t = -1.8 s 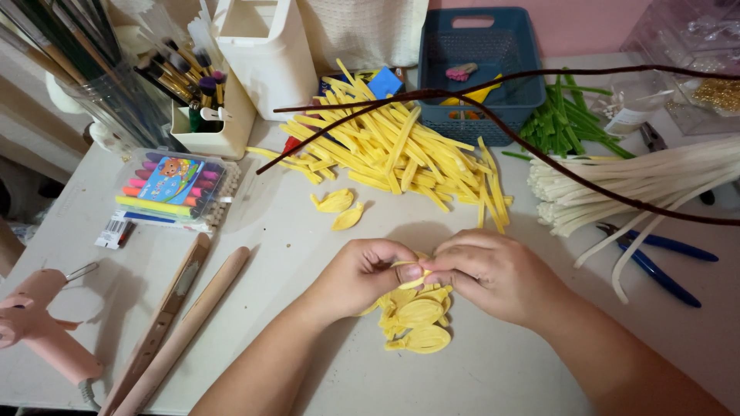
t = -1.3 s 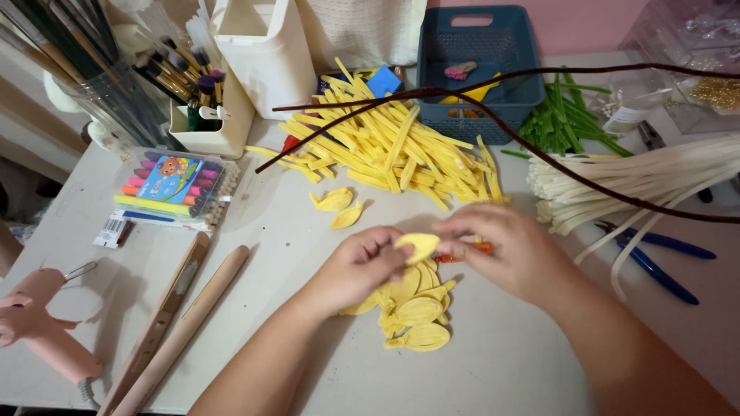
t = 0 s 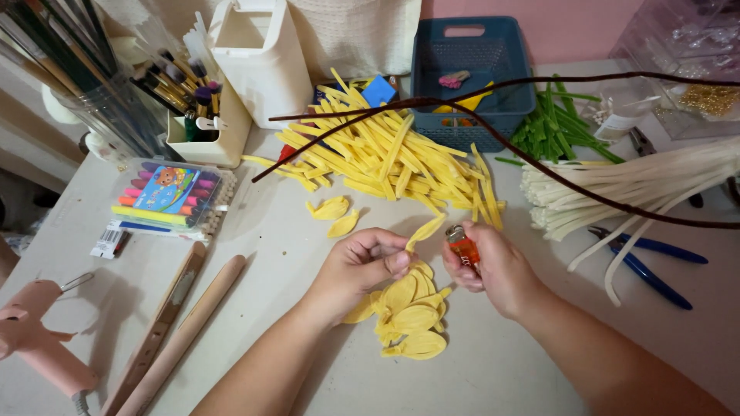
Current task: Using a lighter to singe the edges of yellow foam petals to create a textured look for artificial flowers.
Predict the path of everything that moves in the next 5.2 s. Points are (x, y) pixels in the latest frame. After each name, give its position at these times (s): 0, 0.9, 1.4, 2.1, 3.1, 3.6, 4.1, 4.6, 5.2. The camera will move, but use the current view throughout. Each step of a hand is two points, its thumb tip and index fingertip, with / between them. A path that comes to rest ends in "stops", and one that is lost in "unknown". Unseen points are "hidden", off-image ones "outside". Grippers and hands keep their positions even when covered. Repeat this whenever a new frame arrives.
orange lighter: (464, 248) (449, 262) (448, 262) (466, 250) (470, 251) (461, 257) (465, 254) (453, 263) (450, 267)
left hand: (413, 259)/(412, 244) (411, 261)/(409, 241) (402, 260)/(405, 244) (403, 247)/(407, 248) (403, 248)/(396, 227) (409, 252)/(400, 232) (405, 251)/(396, 232) stops
right hand: (460, 223)/(453, 267) (450, 236)/(440, 278) (449, 243)/(450, 283) (466, 219)/(453, 259) (470, 222)/(458, 265) (457, 230)/(447, 272) (463, 226)/(450, 269) (457, 232)/(444, 272) (449, 246)/(449, 284)

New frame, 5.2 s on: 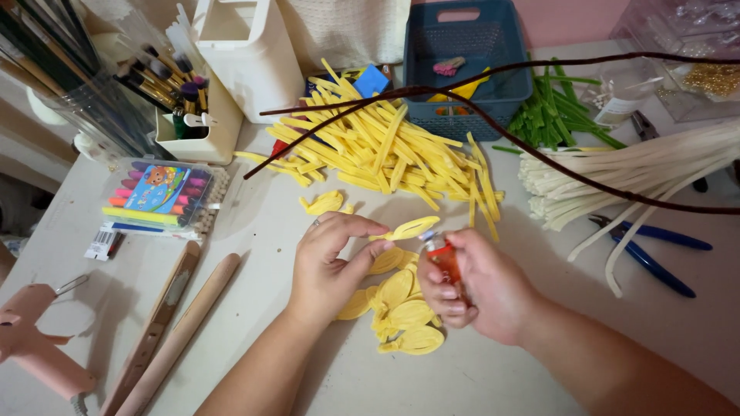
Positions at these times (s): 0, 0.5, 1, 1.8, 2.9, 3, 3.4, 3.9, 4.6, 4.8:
yellow petal: (413, 228) (414, 230) (405, 215) (418, 243) (414, 260) (413, 261) (413, 262) (411, 270) (416, 265) (415, 263)
orange lighter: (445, 262) (437, 268) (437, 233) (449, 271) stops
left hand: (393, 245)/(385, 233) (392, 243)/(386, 235) (391, 241)/(383, 222) (411, 257)/(409, 238) (411, 271)/(402, 266) (409, 273)/(402, 269) (405, 274)/(405, 269) (403, 270)/(412, 268) (418, 286)/(412, 273) (419, 285)/(415, 270)
right hand: (444, 240)/(445, 279) (439, 245)/(437, 284) (445, 222)/(438, 254) (427, 256)/(421, 246) (415, 271)/(419, 260) (415, 272)/(419, 263) (417, 271)/(419, 264) (422, 271)/(415, 259) (429, 255)/(418, 255) (427, 256)/(416, 256)

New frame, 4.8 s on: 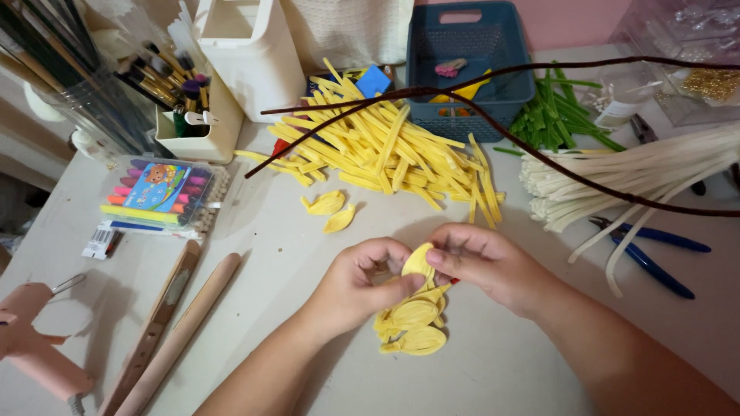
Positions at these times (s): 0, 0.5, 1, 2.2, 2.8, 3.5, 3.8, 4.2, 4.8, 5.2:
yellow petal: (419, 265) (418, 257) (409, 240) (401, 239) (403, 239) (415, 244) (422, 241) (411, 218) (428, 234) (428, 234)
orange lighter: (454, 280) (454, 280) (454, 280) (459, 273) (463, 238) (476, 237) (480, 229) (474, 211) (462, 251) (466, 248)
left hand: (422, 286)/(419, 271) (422, 278)/(416, 264) (404, 254)/(391, 201) (397, 244)/(407, 248) (396, 238)/(405, 257) (383, 242)/(411, 267) (397, 252)/(415, 266) (402, 252)/(407, 244) (415, 269)/(416, 263) (415, 269)/(415, 262)
right hand: (431, 257)/(420, 258) (426, 265)/(426, 251) (435, 260)/(427, 262) (454, 288)/(447, 261) (423, 254)/(425, 234) (441, 250)/(445, 234) (445, 246)/(453, 216) (469, 218)/(450, 217) (467, 228)/(451, 270) (466, 237)/(463, 272)

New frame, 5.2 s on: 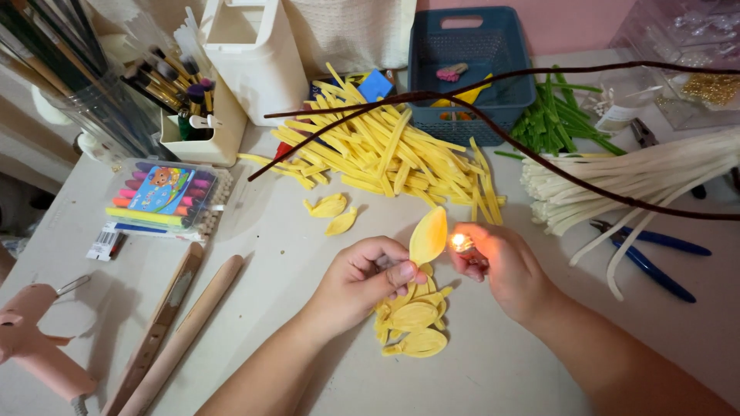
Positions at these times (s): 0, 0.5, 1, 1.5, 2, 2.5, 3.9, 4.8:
orange lighter: (466, 248) (459, 253) (455, 255) (453, 256) (461, 247) (464, 248) (471, 234) (461, 245)
left hand: (416, 271)/(416, 263) (417, 272)/(416, 266) (416, 271)/(416, 266) (416, 272)/(416, 267) (416, 273)/(417, 267) (417, 275)/(417, 269) (418, 268)/(438, 280) (403, 259)/(426, 280)
right hand: (467, 239)/(464, 273) (466, 236)/(450, 273) (463, 239)/(454, 278) (464, 240)/(456, 277) (470, 226)/(456, 267) (475, 227)/(461, 263) (435, 242)/(433, 245) (470, 230)/(458, 265)

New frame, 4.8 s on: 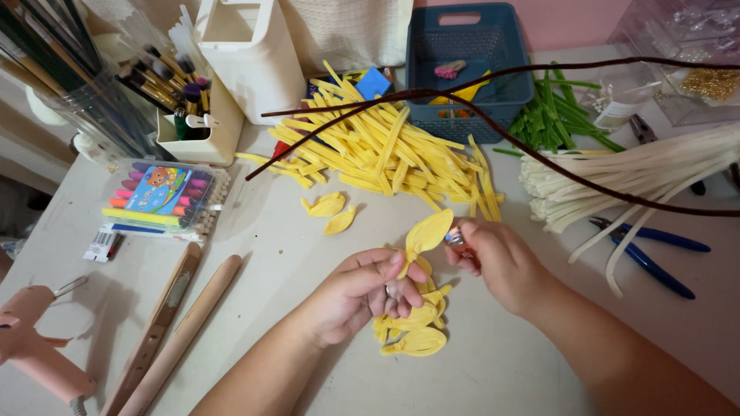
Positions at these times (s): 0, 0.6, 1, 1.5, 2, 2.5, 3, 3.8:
yellow petal: (428, 232) (426, 231) (422, 227) (426, 233) (423, 228) (431, 237) (427, 233) (411, 255)
orange lighter: (459, 244) (452, 251) (452, 264) (460, 255) (477, 220) (472, 227) (479, 221) (456, 247)
left hand: (401, 258)/(424, 279) (400, 258)/(424, 278) (403, 253)/(419, 263) (408, 257)/(423, 267) (395, 246)/(419, 268) (404, 255)/(425, 280) (420, 263)/(416, 256) (404, 268)/(402, 269)
right hand: (468, 228)/(456, 263) (463, 231)/(453, 270) (453, 238)/(444, 279) (465, 229)/(456, 264) (439, 240)/(448, 214) (444, 248)/(438, 229) (447, 240)/(447, 228) (424, 264)/(426, 254)

